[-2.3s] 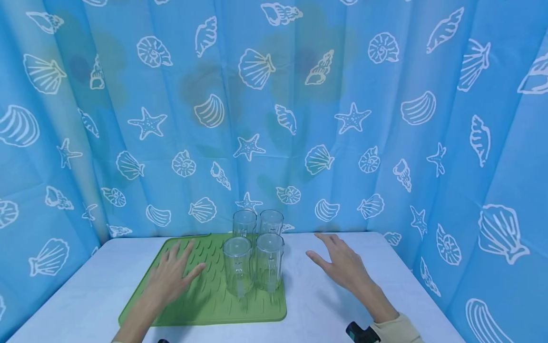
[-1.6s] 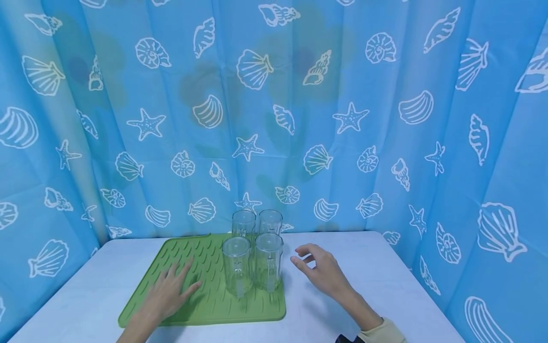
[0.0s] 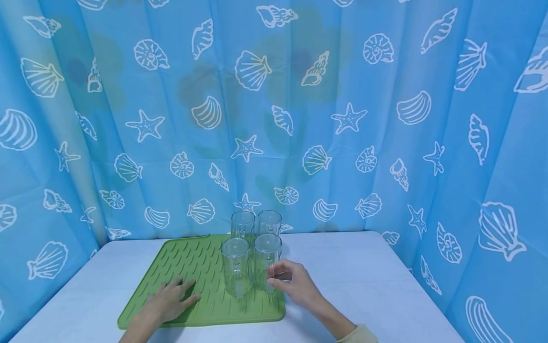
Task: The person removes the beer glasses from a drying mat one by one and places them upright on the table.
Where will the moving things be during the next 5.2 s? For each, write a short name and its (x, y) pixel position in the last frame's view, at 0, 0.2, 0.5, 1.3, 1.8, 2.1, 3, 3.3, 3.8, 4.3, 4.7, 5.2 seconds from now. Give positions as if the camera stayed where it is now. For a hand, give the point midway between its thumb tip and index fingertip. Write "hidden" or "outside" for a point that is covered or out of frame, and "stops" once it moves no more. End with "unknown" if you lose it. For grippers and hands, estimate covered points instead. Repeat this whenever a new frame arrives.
clear glass beer mug: (267, 262) (267, 262) (267, 262) (267, 263) (267, 261) (268, 258) (277, 241) (278, 233) (281, 230) (278, 229) stops
right hand: (272, 272) (272, 273) (271, 274) (271, 276) (272, 274) (274, 271) (282, 252) (282, 244) (287, 238) stops

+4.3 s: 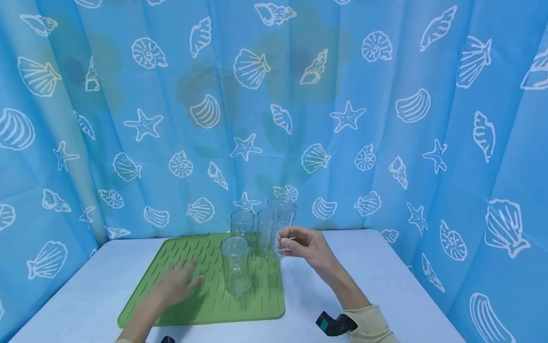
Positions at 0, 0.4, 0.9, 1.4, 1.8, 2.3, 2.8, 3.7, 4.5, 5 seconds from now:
clear glass beer mug: (277, 228) (276, 227) (277, 224) (278, 222) (280, 220) (282, 217) (283, 215) (282, 212) (281, 212) (276, 212)
left hand: (210, 262) (217, 238) (229, 226) (241, 218) (245, 213) (251, 211) (256, 210) (267, 211) (267, 213) (261, 208)
right hand: (285, 236) (284, 236) (287, 233) (287, 231) (289, 230) (292, 226) (297, 221) (302, 218) (300, 219) (293, 227)

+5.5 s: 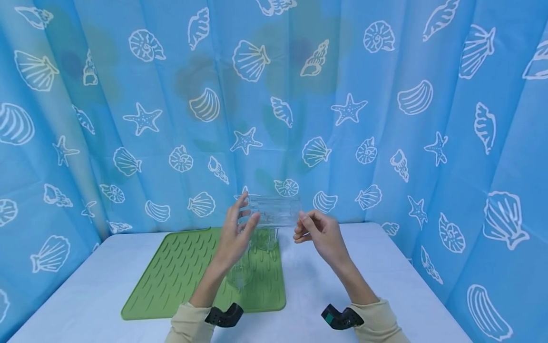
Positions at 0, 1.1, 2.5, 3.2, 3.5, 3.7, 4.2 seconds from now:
clear glass beer mug: (273, 212) (270, 227) (271, 235) (269, 229) (272, 228) (275, 226) (283, 221)
left hand: (259, 201) (266, 206) (271, 209) (266, 207) (261, 208) (250, 212) (227, 225)
right hand: (302, 218) (288, 226) (281, 243) (282, 243) (283, 243) (284, 243) (289, 239)

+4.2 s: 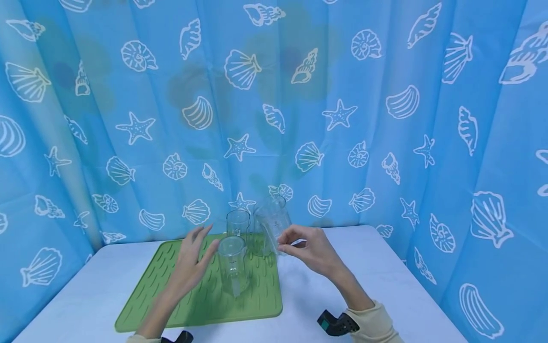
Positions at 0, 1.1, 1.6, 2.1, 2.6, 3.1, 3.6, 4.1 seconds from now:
clear glass beer mug: (277, 225) (285, 223) (290, 225) (294, 231) (294, 235) (294, 233) stops
left hand: (222, 230) (213, 268) (213, 276) stops
right hand: (283, 243) (291, 238) (295, 239) (297, 242) (297, 244) (297, 242) stops

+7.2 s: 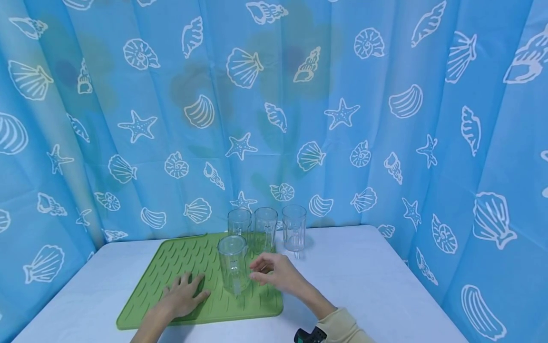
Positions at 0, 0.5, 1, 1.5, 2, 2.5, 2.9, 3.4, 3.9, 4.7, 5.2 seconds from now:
clear glass beer mug: (234, 264) (234, 264) (233, 263) (233, 264) (233, 264) (234, 265) (240, 262) (248, 254) (257, 247) (266, 235) (272, 231)
right hand: (255, 267) (245, 276) (240, 278) (236, 280) (236, 280) (237, 281) (242, 276) (252, 269) (261, 262) (270, 253) (275, 247)

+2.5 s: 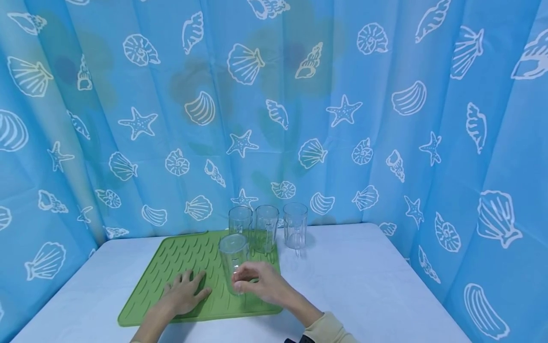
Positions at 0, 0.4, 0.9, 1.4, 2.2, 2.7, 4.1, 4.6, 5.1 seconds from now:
clear glass beer mug: (235, 263) (241, 260) (249, 252) (258, 245) (268, 233) (273, 229) (279, 218) (282, 214) (280, 214)
left hand: (214, 276) (215, 275) (215, 275) (215, 275) (214, 273) (226, 247) (250, 218) (256, 216) (259, 215)
right hand: (239, 279) (243, 274) (253, 267) (262, 260) (272, 251) (277, 246) (286, 232) (289, 226) (292, 222)

